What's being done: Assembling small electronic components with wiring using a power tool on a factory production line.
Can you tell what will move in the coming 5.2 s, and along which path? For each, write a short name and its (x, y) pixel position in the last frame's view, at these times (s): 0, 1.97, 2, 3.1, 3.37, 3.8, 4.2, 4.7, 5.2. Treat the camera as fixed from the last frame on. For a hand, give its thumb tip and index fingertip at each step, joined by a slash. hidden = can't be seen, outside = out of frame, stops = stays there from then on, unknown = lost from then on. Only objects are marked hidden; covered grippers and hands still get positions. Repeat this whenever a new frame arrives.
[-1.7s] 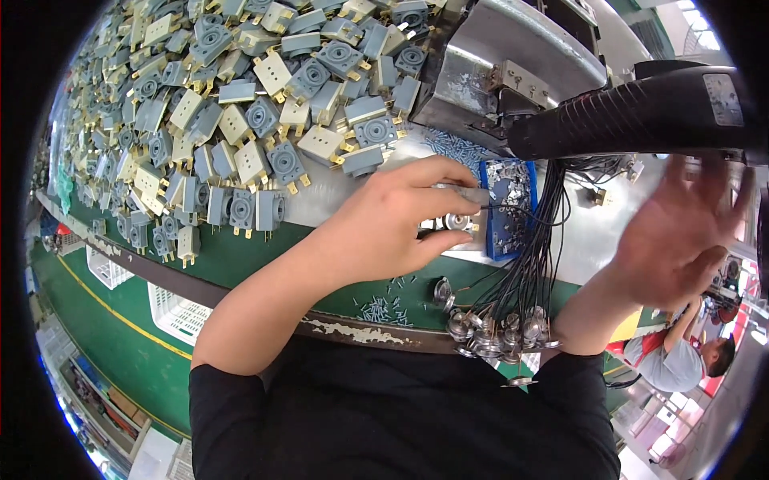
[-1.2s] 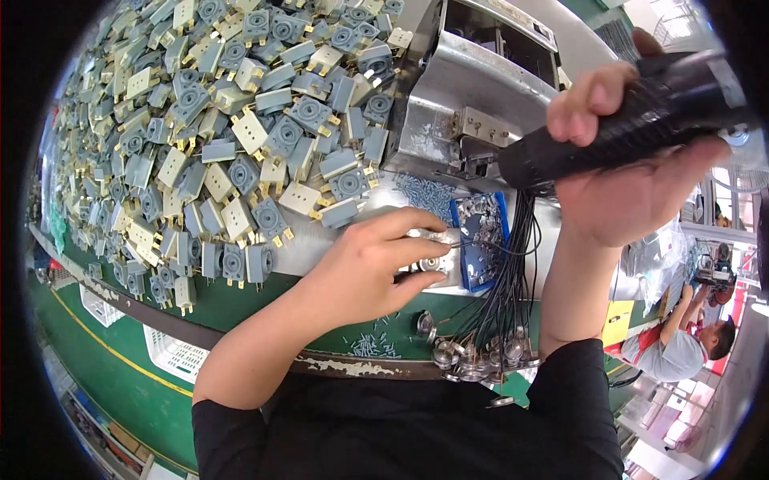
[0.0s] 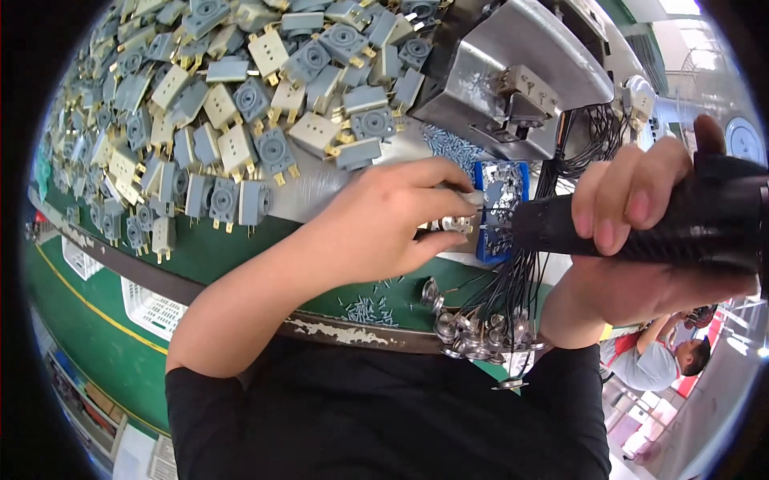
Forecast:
black electric screwdriver: (643, 220) (673, 116) (674, 116) (650, 193) (616, 212) (604, 216) (586, 242) (602, 245) (652, 141)
thermostat assembly with metal disc and black wire: (449, 223) (442, 224) (442, 223) (452, 220) (453, 222) (451, 225) (444, 223) (451, 222) (453, 245)
left hand: (450, 238)/(467, 211) (449, 241)/(462, 214) (449, 242)/(462, 214) (452, 240)/(462, 207) (460, 241)/(461, 210) (461, 245)/(458, 214) (459, 243)/(456, 210) (457, 242)/(461, 209) (456, 254)/(466, 234)
right hand: (745, 305)/(653, 61) (749, 228)/(694, 56) (748, 225)/(693, 56) unknown

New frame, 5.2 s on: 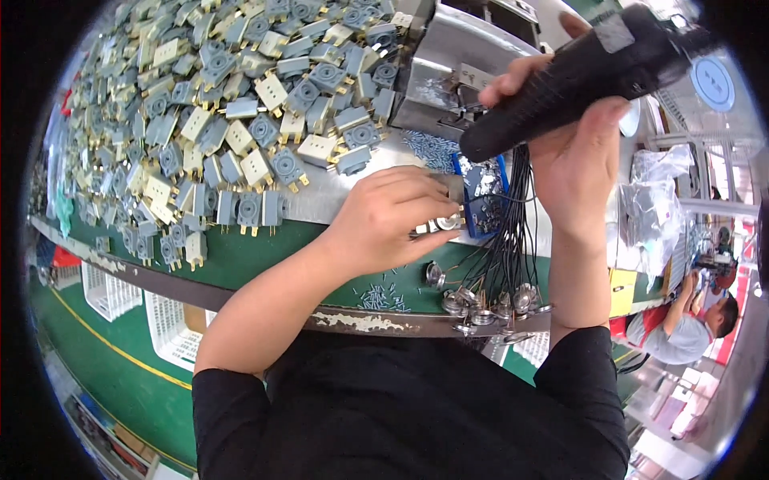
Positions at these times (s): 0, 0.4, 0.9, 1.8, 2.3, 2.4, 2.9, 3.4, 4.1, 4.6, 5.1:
black electric screwdriver: (571, 82) (562, 66) stops
thermostat assembly with metal disc and black wire: (442, 222) (438, 223) (436, 198) (620, 66) (618, 72) (618, 72) (618, 72) (618, 72) hidden hidden hidden
round metal disc with black wire: hidden hidden hidden hidden hidden (461, 307) (478, 276) (454, 233) (419, 172) (444, 206) (427, 219)
left hand: (448, 232)/(451, 210) (443, 233)/(447, 209) (442, 213)/(436, 178) (452, 284)/(454, 257) (457, 285)/(461, 266) (456, 283)/(460, 265) (472, 301)/(496, 212) (420, 225)/(402, 239) (421, 182)/(432, 176) (440, 216)/(466, 190) (436, 264)/(428, 210)
right hand: (632, 97)/(534, 66) (567, 168)/(549, 139) (457, 217)/(457, 182) (625, 68)/(627, 83) (525, 197)/(523, 184) (522, 200)/(518, 185) (514, 191)/(517, 174) (434, 234)/(428, 214) (464, 200)/(460, 187) (476, 209)/(480, 201) (456, 219)/(465, 206)

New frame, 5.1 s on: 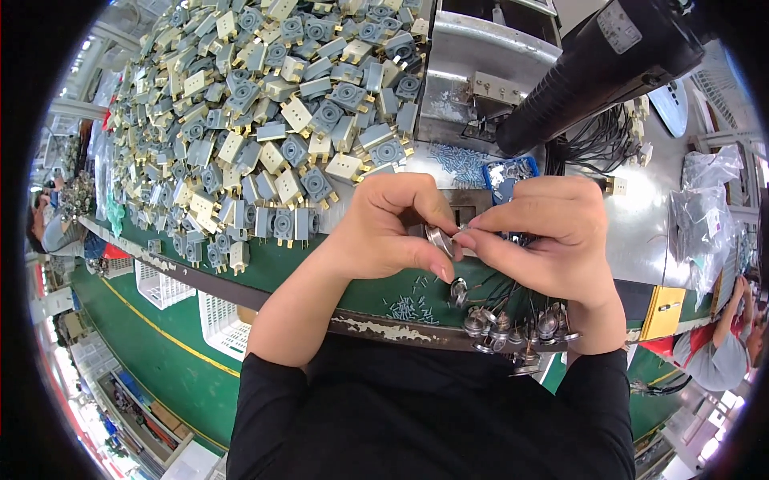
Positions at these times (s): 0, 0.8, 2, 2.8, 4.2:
round metal disc with black wire: (441, 242) (442, 185) (447, 192) (469, 215) (489, 195)
grey switch block with brass terminals: (379, 177) (379, 177) (379, 177) (413, 184) (372, 204)
left hand: (446, 289)/(444, 232) (431, 188)/(438, 175) (464, 200)/(466, 198) (421, 205)/(416, 192) (371, 236)/(349, 170)
right hand: (471, 243)/(479, 229) (474, 217)/(457, 186) (490, 210)/(458, 178) (511, 230)/(486, 185) (528, 208)/(537, 196)

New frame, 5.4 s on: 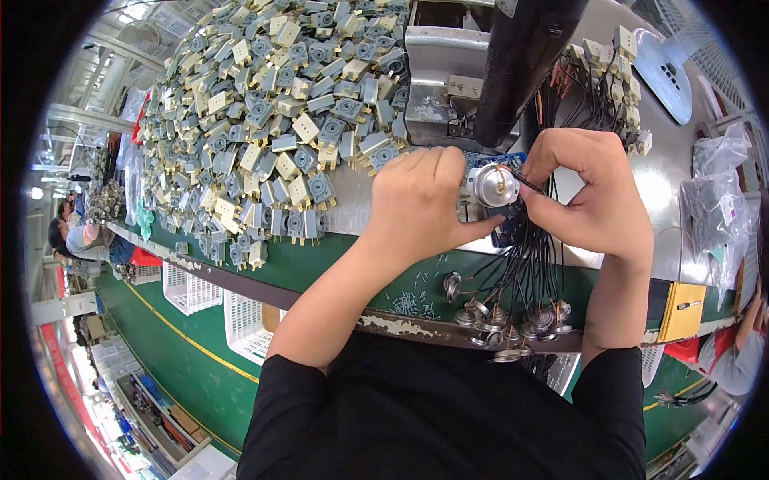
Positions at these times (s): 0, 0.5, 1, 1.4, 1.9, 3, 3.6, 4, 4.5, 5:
round metal disc with black wire: (495, 185) (491, 181) (478, 203) (522, 199) (541, 210) (540, 216) (522, 211) (489, 195) (438, 189) (455, 213)
left hand: (489, 211)/(464, 171) (454, 232)/(453, 207) (392, 221)/(399, 198) (345, 209)/(353, 190) (391, 164)/(386, 159) (422, 199)/(428, 186) (455, 219)/(455, 201) (452, 227)/(451, 207) (452, 208)/(445, 165) (457, 230)/(454, 196)
right hand: (529, 193)/(545, 178) (521, 187)/(523, 169) (529, 213)/(519, 203) (559, 218)/(549, 205) (573, 229)/(562, 208) (564, 232)/(557, 211) (535, 208)/(522, 201) (510, 197)/(501, 184) (478, 189)/(475, 177) (492, 207)/(481, 198)

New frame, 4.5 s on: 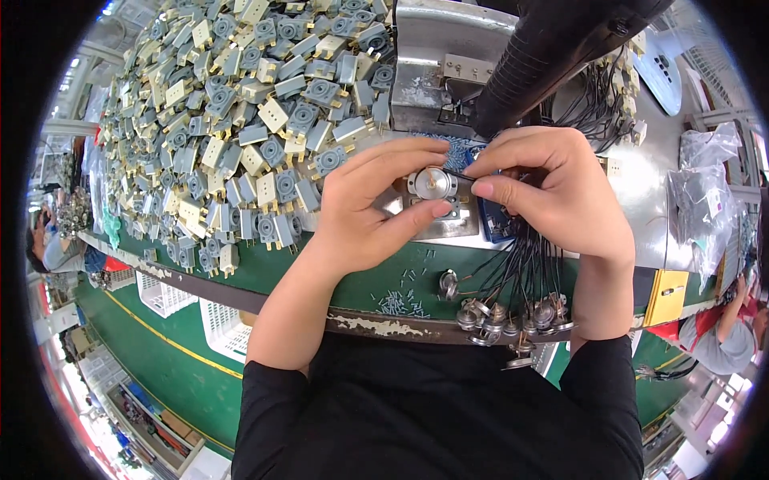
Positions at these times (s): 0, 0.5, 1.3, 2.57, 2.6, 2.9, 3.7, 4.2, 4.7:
black electric screwdriver: (555, 48) (555, 48) (555, 48) (555, 48) (555, 48) (555, 48) (596, 16) (586, 14) (599, 83)
round metal disc with black wire: (433, 184) (447, 207) stops
grey switch block with brass terminals: (449, 211) (434, 209) (434, 211) stops
left hand: (447, 205)/(441, 157) (448, 225)/(445, 188) (449, 227)/(450, 197) (451, 226)/(449, 194) (451, 226)/(450, 194) (455, 228)/(465, 199) (449, 229)/(457, 201) stops
right hand: (479, 185)/(474, 170) (488, 201)/(476, 191) (490, 198)/(481, 191) (473, 200)/(476, 184) (473, 199)/(478, 183) (662, 147)/(662, 78) unknown

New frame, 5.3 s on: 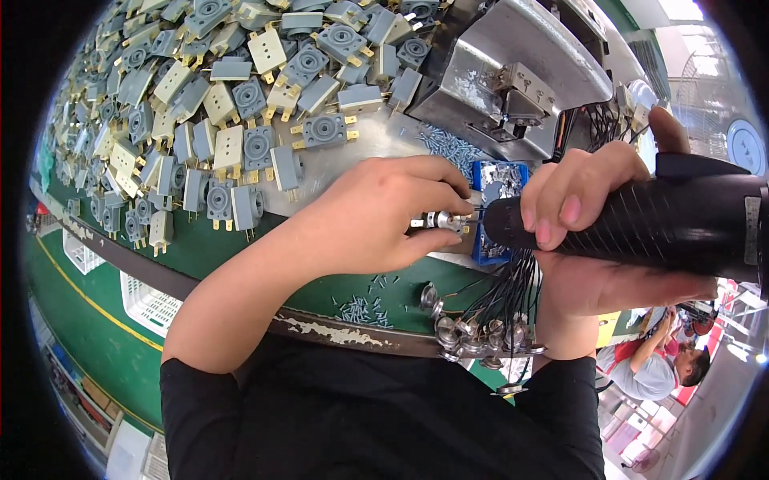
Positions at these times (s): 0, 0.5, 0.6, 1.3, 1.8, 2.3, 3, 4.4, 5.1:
black electric screwdriver: (631, 223) (622, 251) (622, 252) (677, 109) (669, 87) (673, 110) (677, 102) (604, 213) (605, 251)
right hand: (711, 366)/(656, 81) (658, 382)/(655, 180) (659, 379)/(648, 181) (754, 193)/(669, 40) unknown

